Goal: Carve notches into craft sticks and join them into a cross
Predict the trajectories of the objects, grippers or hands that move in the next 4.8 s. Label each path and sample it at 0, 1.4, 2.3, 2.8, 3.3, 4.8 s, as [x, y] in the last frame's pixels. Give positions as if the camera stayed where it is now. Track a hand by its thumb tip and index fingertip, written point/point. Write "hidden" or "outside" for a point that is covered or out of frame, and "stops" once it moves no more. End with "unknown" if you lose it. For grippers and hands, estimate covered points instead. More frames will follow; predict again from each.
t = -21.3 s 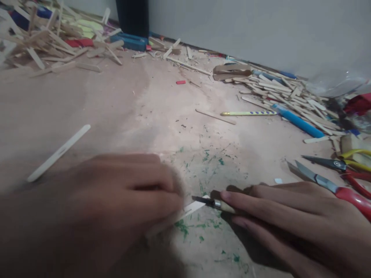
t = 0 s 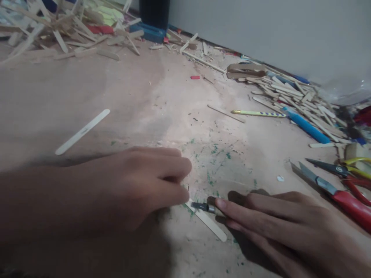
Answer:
wooden craft stick: [200, 214] [201, 215] [198, 220] stops
small carving knife with pale handle: [216, 210] [220, 207] [216, 209] [216, 209] [215, 210] [208, 218]
left hand: [164, 183]/[168, 208] [166, 175]/[175, 206] [161, 180]/[166, 208] [163, 180]/[167, 209] [163, 183]/[164, 208] [167, 180]/[169, 209]
right hand: [241, 217]/[212, 209] [204, 247]/[190, 207] [232, 210]/[197, 209] [218, 221]/[192, 206] [239, 216]/[209, 211] [230, 224]/[203, 212]

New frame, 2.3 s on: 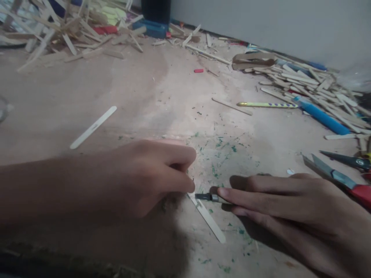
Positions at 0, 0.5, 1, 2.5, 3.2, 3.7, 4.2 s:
small carving knife with pale handle: [220, 199] [220, 200] [219, 200] [212, 207] hidden hidden hidden
left hand: [166, 173]/[171, 198] [168, 172]/[171, 199] [167, 175]/[169, 198] [171, 172]/[174, 199] [180, 185]/[187, 194] unknown
right hand: [236, 201]/[201, 199] [222, 211]/[196, 196] [243, 206]/[213, 202] [234, 213]/[207, 202] unknown

